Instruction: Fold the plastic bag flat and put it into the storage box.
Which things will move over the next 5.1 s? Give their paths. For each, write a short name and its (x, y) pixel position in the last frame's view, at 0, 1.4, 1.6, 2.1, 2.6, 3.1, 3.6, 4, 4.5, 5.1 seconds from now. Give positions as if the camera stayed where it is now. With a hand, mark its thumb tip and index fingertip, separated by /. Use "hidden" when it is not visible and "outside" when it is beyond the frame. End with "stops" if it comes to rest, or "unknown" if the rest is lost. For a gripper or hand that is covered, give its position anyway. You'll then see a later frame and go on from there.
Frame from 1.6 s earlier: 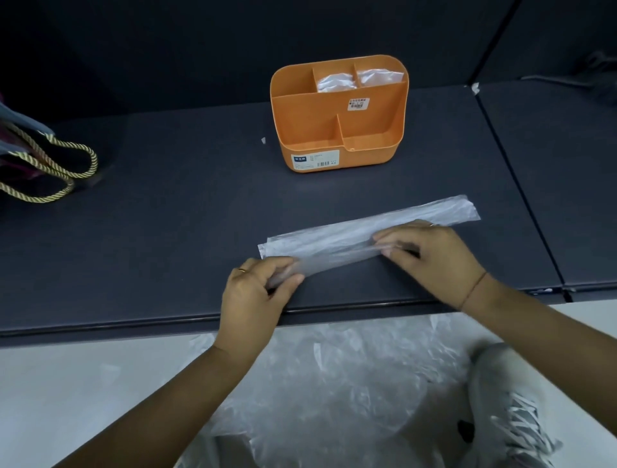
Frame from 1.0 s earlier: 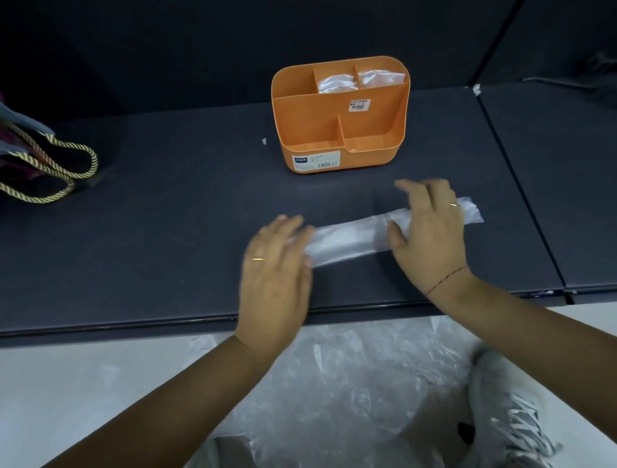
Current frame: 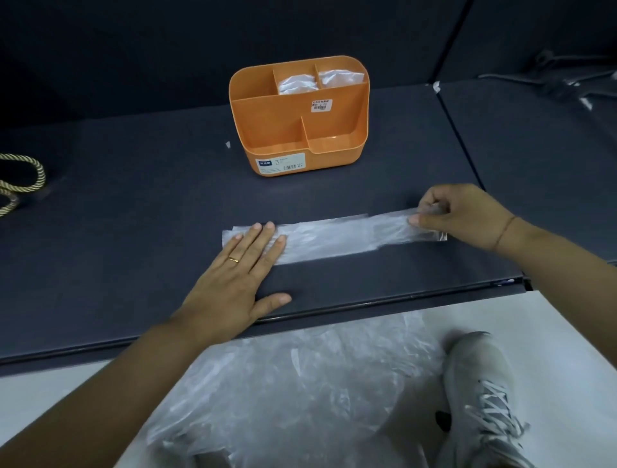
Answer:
clear plastic bag: (335, 237) (332, 255) (323, 262) (313, 267) (272, 246) (275, 252) (279, 253) (277, 241) (275, 238) (290, 249)
left hand: (290, 288)/(279, 234) (360, 319)/(363, 260) (341, 322)/(352, 267) (375, 312)/(359, 261) (273, 231)/(290, 227) (246, 225)/(244, 202) (268, 276)/(284, 257) (270, 261)/(283, 268) (281, 269)/(264, 236) (285, 247)/(255, 214)
right hand: (411, 218)/(423, 219) (407, 301)/(417, 239) (413, 324)/(396, 268) (353, 295)/(355, 296) (311, 263)/(305, 250) (305, 256)/(306, 253) (322, 278)/(309, 221) (296, 248)/(301, 251) (278, 224)/(295, 241) (294, 244)/(296, 219)

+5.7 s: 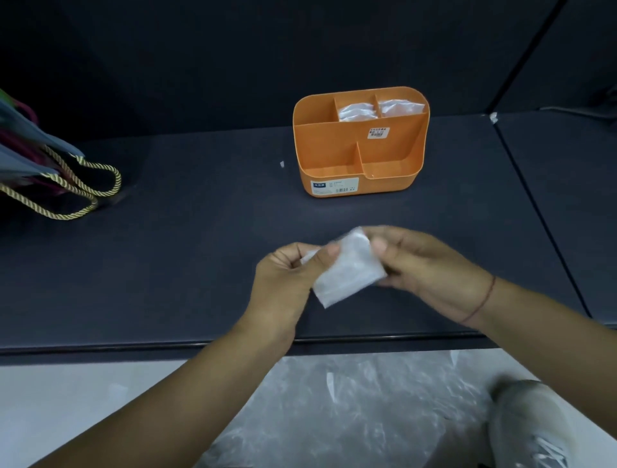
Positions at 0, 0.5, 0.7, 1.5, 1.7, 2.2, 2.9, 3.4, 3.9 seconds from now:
clear plastic bag: (346, 267) (409, 201) (410, 163) (314, 170) (316, 168) (319, 175) (304, 99) stops
left hand: (340, 246)/(335, 260) (358, 202)/(345, 170) (362, 234)/(350, 198) (355, 287)/(350, 236) (356, 285)/(350, 235) (359, 286)/(351, 234) (344, 264)/(340, 209) (328, 201)/(324, 149) (322, 191)/(318, 136)
right hand: (363, 245)/(346, 241) (412, 197)/(397, 188) (414, 158)/(398, 150) (311, 160)/(307, 167) (312, 172)/(309, 153) (319, 162)/(325, 157) (382, 247)/(379, 237) (384, 431)/(377, 403) (380, 355)/(387, 371)

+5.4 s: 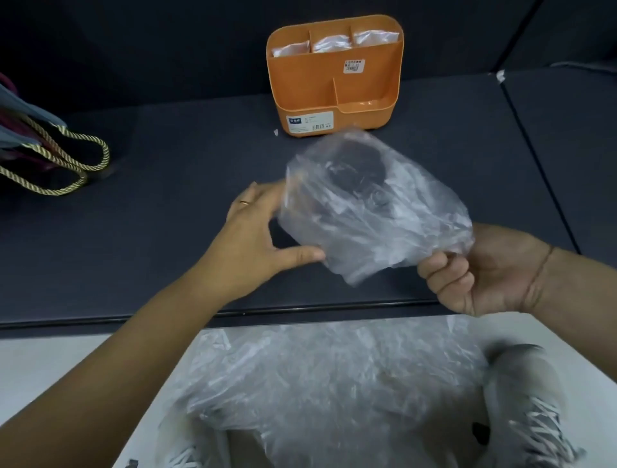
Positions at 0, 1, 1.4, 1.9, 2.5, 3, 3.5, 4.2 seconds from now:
clear plastic bag: (371, 207) (349, 238) (364, 231) (347, 234) (376, 284) (329, 252) (326, 254) (354, 203)
left hand: (330, 248)/(316, 187) (371, 242)/(344, 186) (279, 203)/(274, 220) (251, 189)/(254, 218) (354, 196)/(373, 210) (260, 199)/(273, 205) (257, 209)/(266, 214) (248, 164)/(263, 188)
right hand: (417, 240)/(428, 243) (366, 225)/(374, 249) (448, 177)/(433, 206) (427, 190)/(414, 196) (358, 197)/(359, 209) (450, 173)/(441, 178) (428, 203)/(419, 189) (480, 124)/(471, 132)

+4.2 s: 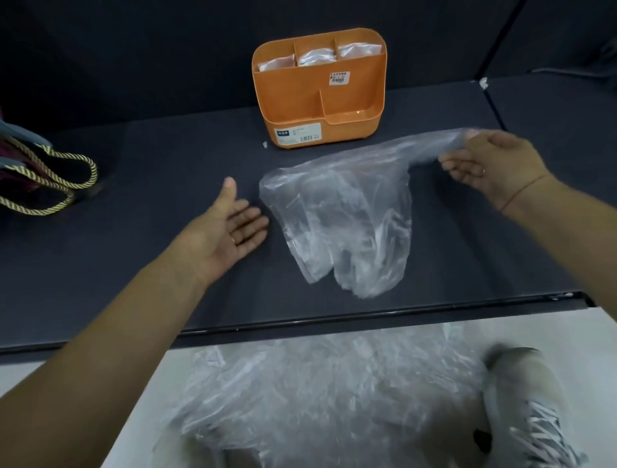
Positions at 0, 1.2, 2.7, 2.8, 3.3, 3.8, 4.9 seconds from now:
clear plastic bag: (345, 212) (328, 212) (342, 237) (344, 236) (338, 238) (334, 242) (320, 255)
left hand: (237, 178)/(253, 202) (255, 266)/(257, 268) (283, 217)/(263, 180) (280, 216)/(259, 177) (307, 275)/(286, 236) (324, 328)/(312, 274) (225, 259)/(231, 266)
right hand: (465, 131)/(457, 140) (462, 205)/(441, 216) (363, 183)/(384, 147) (406, 171)/(437, 141) (383, 249)/(393, 200) (364, 325)/(365, 256) (445, 224)/(448, 239)

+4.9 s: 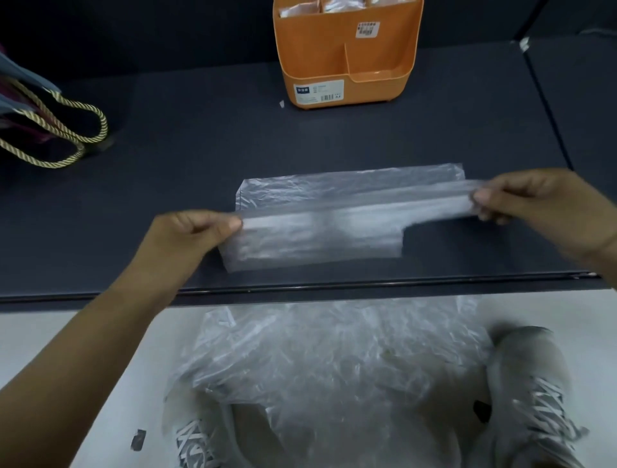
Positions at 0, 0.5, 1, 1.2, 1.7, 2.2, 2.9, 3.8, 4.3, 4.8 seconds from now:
clear plastic bag: (337, 220) (332, 203) (331, 202) (326, 208) (334, 208) (341, 212) (346, 208) (360, 200) stops
left hand: (240, 219)/(247, 226) (244, 180)/(235, 174) (311, 224)/(284, 174) (288, 231)/(254, 180) (325, 263)/(311, 207) (314, 244)/(316, 228) (260, 219)/(265, 226) (317, 255)/(299, 209) (313, 257)/(303, 206) (311, 257)/(303, 208)
right hand: (472, 194)/(473, 210) (452, 165)/(467, 170) (304, 218)/(313, 169) (344, 224)/(355, 169) (372, 237)/(376, 233) (355, 267)/(353, 206) (373, 193)/(379, 201) (318, 246)/(319, 194) (438, 190)/(450, 160) (451, 177)/(458, 177)

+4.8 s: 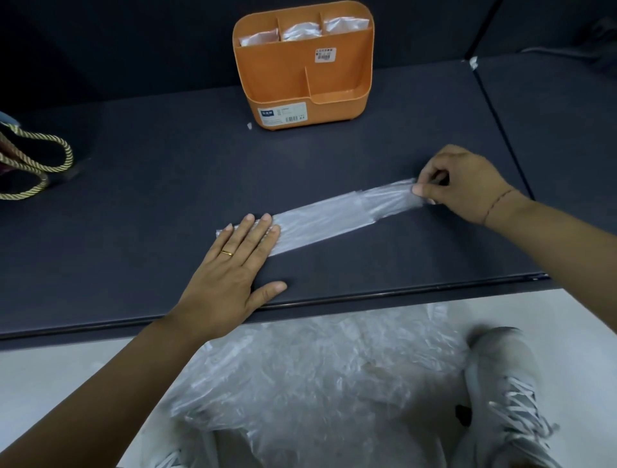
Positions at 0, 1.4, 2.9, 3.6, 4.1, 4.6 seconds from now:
clear plastic bag: (330, 218) (345, 251) (314, 261) (303, 244) (299, 245) (301, 265)
left hand: (283, 275)/(273, 226) (374, 252)/(398, 250) (308, 282)/(321, 254) (302, 267)/(292, 227) (310, 278)/(283, 235) (318, 248)/(279, 205)
right hand: (414, 188)/(420, 188) (430, 203)/(396, 226) (362, 303)/(331, 243) (304, 234)/(323, 244) (302, 250)/(321, 260) (318, 267)/(330, 254)

